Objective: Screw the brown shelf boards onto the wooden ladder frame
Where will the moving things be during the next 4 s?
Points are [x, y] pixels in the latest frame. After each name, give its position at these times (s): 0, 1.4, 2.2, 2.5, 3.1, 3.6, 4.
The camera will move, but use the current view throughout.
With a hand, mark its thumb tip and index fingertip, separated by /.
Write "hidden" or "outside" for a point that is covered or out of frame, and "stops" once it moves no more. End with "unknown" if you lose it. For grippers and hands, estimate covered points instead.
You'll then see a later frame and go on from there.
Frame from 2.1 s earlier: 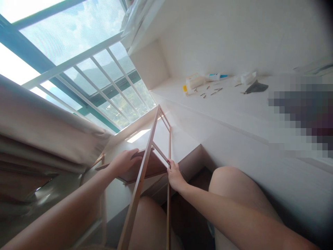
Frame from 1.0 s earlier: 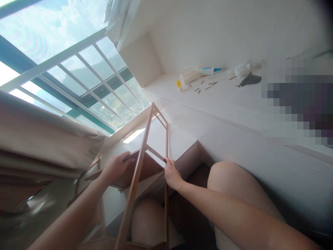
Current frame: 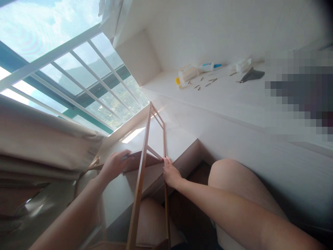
wooden ladder frame: [154, 153] [155, 153] [155, 156] [151, 158] stops
brown shelf board: [134, 162] [129, 162] [118, 164] [118, 165] [116, 167] stops
left hand: [133, 157]/[129, 159] [146, 147]/[150, 147] stops
right hand: [166, 170]/[163, 160] [165, 166]/[165, 157] [165, 168]/[165, 160] [170, 161]/[167, 160] [171, 117]/[170, 118] [198, 90]/[194, 89] [198, 90]/[198, 90]

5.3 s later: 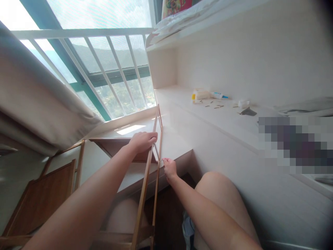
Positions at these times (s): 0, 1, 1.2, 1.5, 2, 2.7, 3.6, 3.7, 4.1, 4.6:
brown shelf board: [122, 149] [125, 150] [126, 150] [126, 150] [126, 150] [123, 152] [118, 154] [118, 155] stops

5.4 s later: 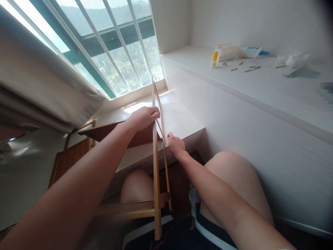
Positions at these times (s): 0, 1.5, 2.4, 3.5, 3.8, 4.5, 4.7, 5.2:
wooden ladder frame: [159, 129] [158, 130] [157, 131] [157, 134] [158, 135] [159, 139] stops
brown shelf board: [121, 133] [119, 134] [118, 136] [117, 137] [117, 138] [117, 141] stops
left hand: [157, 115]/[158, 119] [156, 115]/[156, 120] [156, 117]/[157, 122] [155, 118]/[157, 123] [157, 119]/[158, 124] [158, 122]/[159, 127] stops
right hand: [170, 138]/[168, 138] [168, 137]/[167, 138] [167, 139]/[167, 141] [166, 140]/[167, 141] [167, 141]/[167, 143] [169, 145]/[168, 144] [168, 145]/[168, 145] [173, 144]/[173, 144]

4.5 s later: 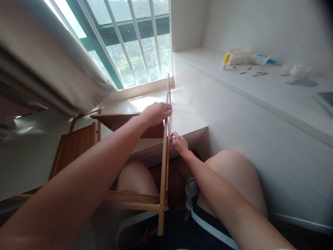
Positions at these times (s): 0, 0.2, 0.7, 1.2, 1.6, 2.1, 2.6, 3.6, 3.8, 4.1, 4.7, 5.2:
right hand: [173, 138]/[171, 137] [172, 137]/[171, 138] [177, 137]/[176, 137] [180, 139]/[178, 137] [177, 136]/[176, 136] stops

